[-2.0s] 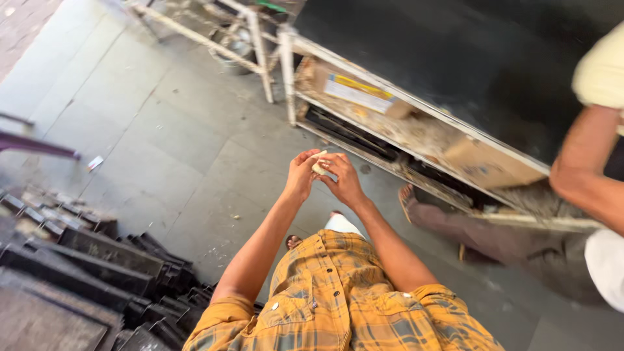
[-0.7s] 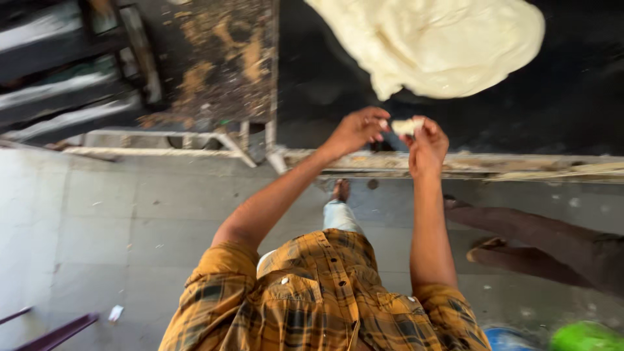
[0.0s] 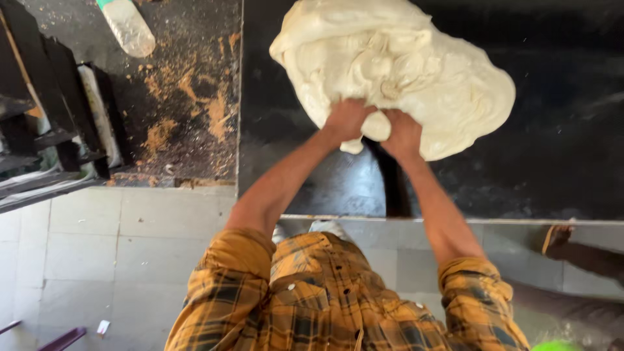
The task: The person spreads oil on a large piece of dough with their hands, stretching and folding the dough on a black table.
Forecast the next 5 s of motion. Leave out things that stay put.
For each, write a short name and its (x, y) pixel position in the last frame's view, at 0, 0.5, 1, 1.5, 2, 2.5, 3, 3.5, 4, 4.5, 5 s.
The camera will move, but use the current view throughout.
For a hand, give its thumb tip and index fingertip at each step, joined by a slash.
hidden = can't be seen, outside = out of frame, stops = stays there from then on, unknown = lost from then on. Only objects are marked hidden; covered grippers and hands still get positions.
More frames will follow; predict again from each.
large piece of pale dough: (390, 76) (341, 99) (355, 85) (370, 86) (354, 109) (346, 123) (344, 106) (344, 108) (344, 101) (328, 97) (327, 97)
left hand: (359, 128)/(375, 109) (256, 192)/(272, 185) (353, 190)/(362, 150) (377, 186)/(385, 171) (306, 205)/(321, 168) (275, 219)/(286, 200) (304, 73)/(263, 38) (279, 88)/(276, 73) (305, 102)/(284, 70) (309, 163)/(294, 127) (307, 165)/(292, 131)
right hand: (381, 129)/(380, 110) (300, 202)/(291, 186) (390, 182)/(403, 146) (410, 164)/(408, 155) (357, 213)/(365, 178) (317, 218)/(301, 200) (337, 70)/(345, 39) (317, 30)/(315, 12) (307, 3)/outside (276, 11)/outside outside

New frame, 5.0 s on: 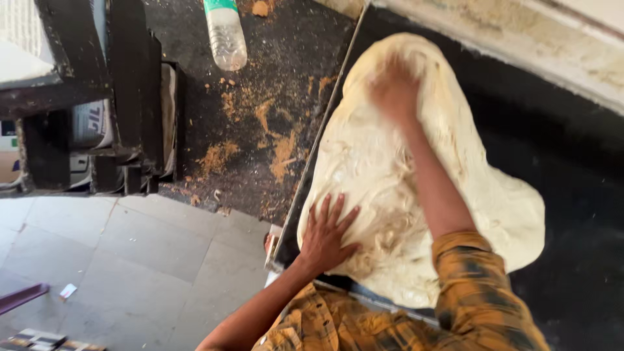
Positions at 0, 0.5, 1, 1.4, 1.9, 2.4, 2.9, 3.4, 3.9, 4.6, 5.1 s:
large piece of pale dough: (402, 180) (402, 178) (415, 179) (412, 171) (416, 181) (407, 170) (413, 162) (411, 164) (409, 167) (427, 170) (418, 168)
left hand: (361, 245)/(358, 205) (357, 249)/(352, 211) (409, 266)/(411, 224) (396, 266)/(395, 228) (383, 273)/(372, 234) (375, 266)/(364, 230) (379, 234)/(363, 199) (376, 238)/(360, 203) (374, 237)/(358, 204) (454, 291)/(458, 253) (449, 283)/(442, 254)
right hand: (377, 62)/(400, 42) (420, 44)/(411, 36) (433, 146)/(455, 121) (469, 91)/(474, 87) (432, 119)/(446, 97) (480, 54)/(468, 76) (426, 57)/(439, 33) (359, 70)/(368, 43) (454, 55)/(454, 31) (448, 187)/(470, 164) (510, 134)/(507, 126)

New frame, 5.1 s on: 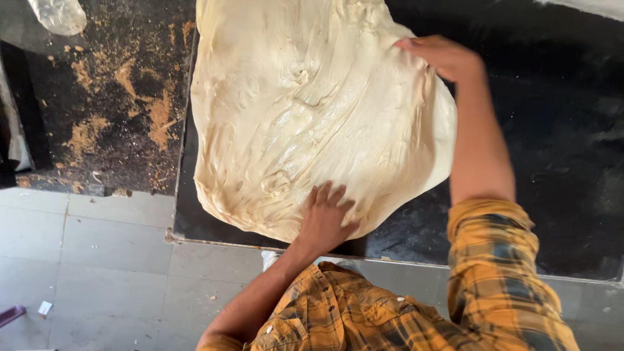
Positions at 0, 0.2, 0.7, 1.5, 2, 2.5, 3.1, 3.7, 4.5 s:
large piece of pale dough: (314, 107) (315, 107) (321, 102) (318, 100) (328, 119) (327, 116) (332, 133) (320, 134) (311, 133)
left hand: (360, 222)/(353, 194) (373, 168)/(358, 130) (375, 151)/(358, 114) (368, 160)/(351, 122) (280, 207)/(254, 174) (366, 248)/(371, 208) (364, 255)/(382, 252) (289, 218)/(269, 177) (258, 205)/(239, 173)
right hand: (400, 48)/(405, 41) (402, 29)/(420, 10) outside outside (383, 154)/(400, 124) (451, 187)/(462, 179) (420, 246)/(427, 230) (362, 225)/(386, 200) (233, 146)/(248, 107)

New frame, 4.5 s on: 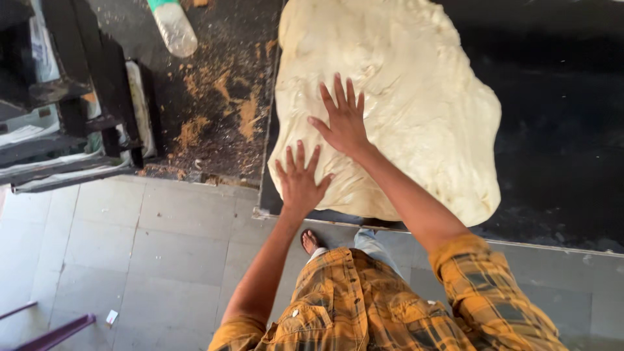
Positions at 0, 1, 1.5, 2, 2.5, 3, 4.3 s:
large piece of pale dough: (380, 107) (373, 101) (372, 100) (381, 99) (378, 94) (377, 95) (378, 110)
left hand: (333, 174)/(317, 146) (324, 177)/(307, 152) (329, 180)/(309, 156) (331, 167)/(317, 151) (392, 160)/(376, 128) (375, 162)/(355, 131) (344, 180)/(326, 156)
right hand: (311, 124)/(324, 91) outside/(347, 6) (348, 12)/outside (407, 67)/(421, 38) (433, 25)/(440, 23) (391, 23)/(402, 1) (419, 127)/(421, 113)

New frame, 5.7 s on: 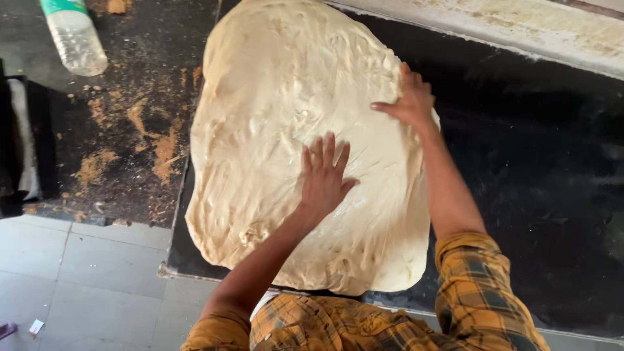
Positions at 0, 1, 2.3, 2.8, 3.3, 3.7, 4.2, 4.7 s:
large piece of pale dough: (312, 151) (308, 146) (316, 147) (322, 156) (315, 165) (312, 167) (313, 154) (323, 148)
left hand: (357, 182)/(344, 144) (393, 119)/(383, 78) (346, 193)/(342, 156) (292, 245)/(280, 212) (251, 270)/(238, 241) (237, 276)/(226, 244) (242, 275)/(231, 242) (244, 273)/(232, 240)
right hand: (376, 108)/(408, 64) (381, 95)/(405, 55) (397, 83)/(397, 69) (311, 138)/(328, 101) (227, 233)/(236, 192) (203, 217)/(215, 180) (221, 49)/(243, 23) (260, 78)/(266, 46)

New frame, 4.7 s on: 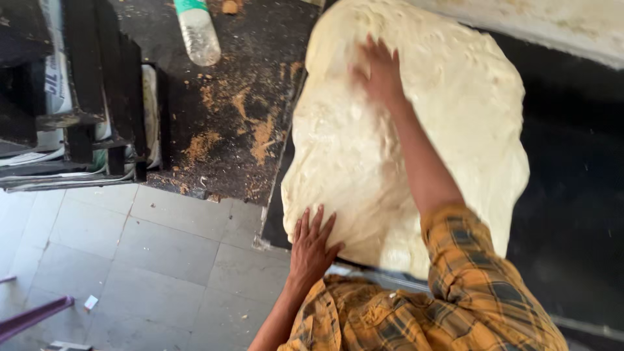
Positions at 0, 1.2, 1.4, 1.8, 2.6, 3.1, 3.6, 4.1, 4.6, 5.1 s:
large piece of pale dough: (405, 137) (378, 150) stops
large piece of pale dough: hidden outside outside outside outside outside outside outside (602, 188) (600, 171)
left hand: (343, 244)/(333, 213) (495, 299)/(497, 270) (601, 332)/(620, 306) outside (517, 277)/(536, 276) (520, 277)/(514, 262) (551, 266)/(535, 218) (593, 255)/(571, 209) (579, 139)/(546, 104) (560, 96)/(560, 58)
right hand: (353, 70)/(361, 42) outside outside outside (511, 321)/(535, 289) (511, 237)/(544, 206) (568, 194)/(544, 180) (521, 153)/(542, 116) (581, 97)/(578, 75) (616, 108)/(623, 77)

